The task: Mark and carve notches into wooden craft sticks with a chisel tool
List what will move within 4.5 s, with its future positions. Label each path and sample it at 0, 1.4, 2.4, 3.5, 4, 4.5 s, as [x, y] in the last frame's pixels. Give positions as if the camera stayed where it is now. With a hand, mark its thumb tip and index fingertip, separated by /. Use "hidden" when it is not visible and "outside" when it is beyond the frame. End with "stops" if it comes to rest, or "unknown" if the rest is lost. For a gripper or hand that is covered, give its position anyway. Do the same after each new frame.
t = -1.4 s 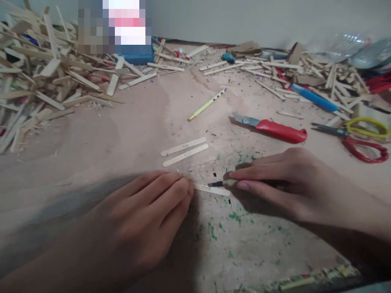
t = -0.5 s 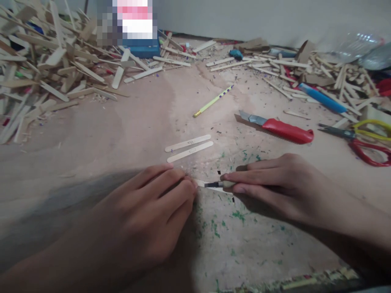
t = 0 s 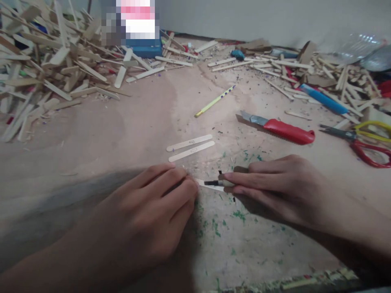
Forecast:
left hand: [194, 197]/[191, 201] [194, 201]/[191, 205] [195, 197]/[194, 197] [193, 200]/[195, 194] [191, 196]/[197, 192] [194, 198]/[194, 197]
right hand: [232, 187]/[217, 185] [232, 189]/[220, 188] [234, 186]/[222, 183] [231, 186]/[220, 189] [231, 185]/[223, 192] [231, 189]/[221, 189]

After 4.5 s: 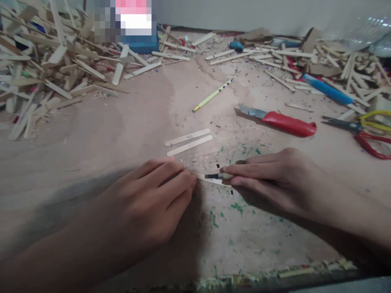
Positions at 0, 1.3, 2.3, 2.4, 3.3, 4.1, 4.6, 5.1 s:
left hand: [191, 190]/[193, 190] [193, 189]/[193, 189] [201, 205]/[204, 195] [207, 210]/[207, 196] [188, 190]/[190, 191] [187, 188]/[191, 188] [189, 188]/[191, 189] [190, 192]/[190, 192]
right hand: [228, 181]/[219, 183] [230, 178]/[216, 180] [228, 180]/[214, 180] [228, 179]/[215, 180] [227, 180]/[213, 182] [224, 180]/[213, 177] stops

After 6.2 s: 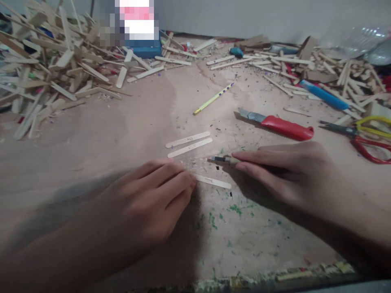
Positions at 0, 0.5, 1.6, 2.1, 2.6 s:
small wooden-handled chisel: [235, 161] [237, 174] [239, 193] [232, 197] [225, 201]
wooden craft stick: [206, 180] [210, 190] hidden [210, 191] [209, 193]
left hand: [189, 189]/[190, 193] [205, 200]/[202, 197] unknown
right hand: [237, 162]/[224, 163] [242, 175]/[224, 174] [246, 199]/[228, 201] unknown

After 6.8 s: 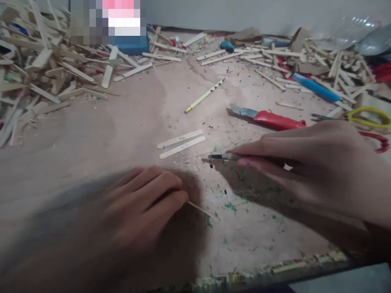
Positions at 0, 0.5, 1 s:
small wooden-handled chisel: [233, 157] [231, 168] [226, 201]
wooden craft stick: hidden [188, 204] [191, 194]
right hand: [245, 154]/[243, 173] [240, 170]/[244, 184] [235, 202]/[229, 210]

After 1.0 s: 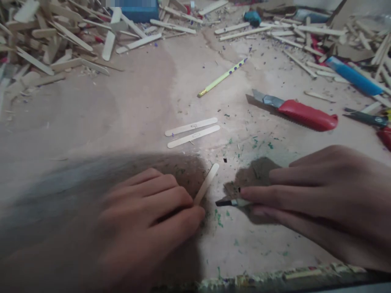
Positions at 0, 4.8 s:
small wooden-handled chisel: [244, 202] [221, 197]
wooden craft stick: [203, 190] [210, 186]
left hand: [190, 205]/[199, 214] [211, 211]/[213, 158]
right hand: [259, 205]/[247, 212] [232, 213]/[246, 226]

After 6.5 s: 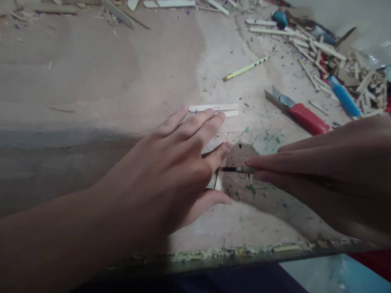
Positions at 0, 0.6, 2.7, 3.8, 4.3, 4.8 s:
small wooden-handled chisel: [248, 169] [247, 169] [251, 170] [249, 172] [255, 168] [276, 160]
left hand: [223, 192]/[228, 144] [222, 192]/[227, 147] [221, 191]/[226, 145] [220, 191]/[224, 145] [220, 190]/[224, 147] [226, 215]/[225, 149]
right hand: [260, 173]/[249, 180] [257, 171]/[242, 170] [254, 175]/[259, 192] [252, 172]/[243, 193] [257, 170]/[248, 178] [278, 158]/[255, 169]

